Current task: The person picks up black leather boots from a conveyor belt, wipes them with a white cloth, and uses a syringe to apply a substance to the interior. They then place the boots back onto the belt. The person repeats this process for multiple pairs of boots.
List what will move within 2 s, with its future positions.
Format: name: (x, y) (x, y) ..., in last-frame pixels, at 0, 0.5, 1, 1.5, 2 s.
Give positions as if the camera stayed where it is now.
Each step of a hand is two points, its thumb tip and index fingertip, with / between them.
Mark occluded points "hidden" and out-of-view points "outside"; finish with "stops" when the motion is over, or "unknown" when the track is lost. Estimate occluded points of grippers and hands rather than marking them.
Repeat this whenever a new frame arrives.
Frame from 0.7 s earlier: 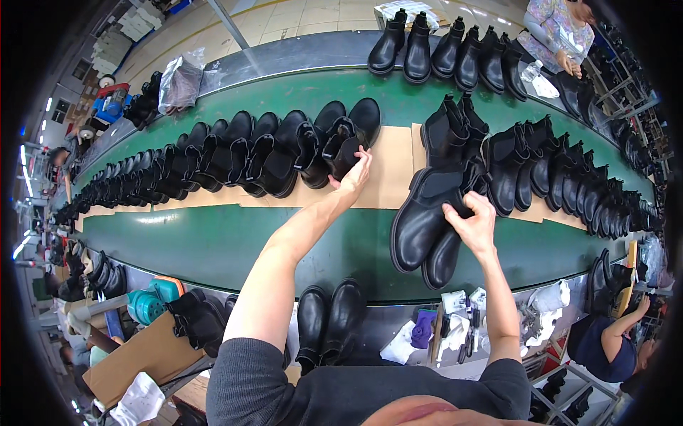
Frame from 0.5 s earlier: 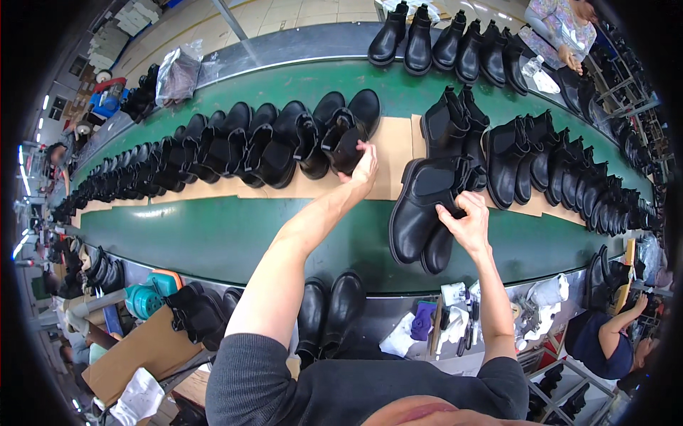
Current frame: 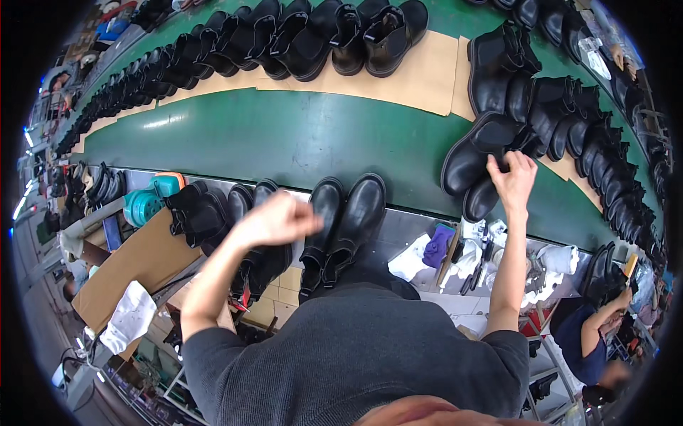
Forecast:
pair of black leather boots: (486, 162) (497, 161) (522, 172) (518, 177) (518, 177)
pair of black leather boots: (341, 229) (344, 220) (356, 203) (449, 72) (450, 54)
left hand: (318, 226)/(302, 228) (343, 256)/(329, 250) (335, 227)/(336, 219) (438, 80)/(434, 81) (458, 61)/(447, 59)
right hand: (493, 157)/(506, 164) (512, 163)/(524, 171) (539, 177)/(551, 179) (507, 75)/(517, 73) (513, 82)/(527, 67)

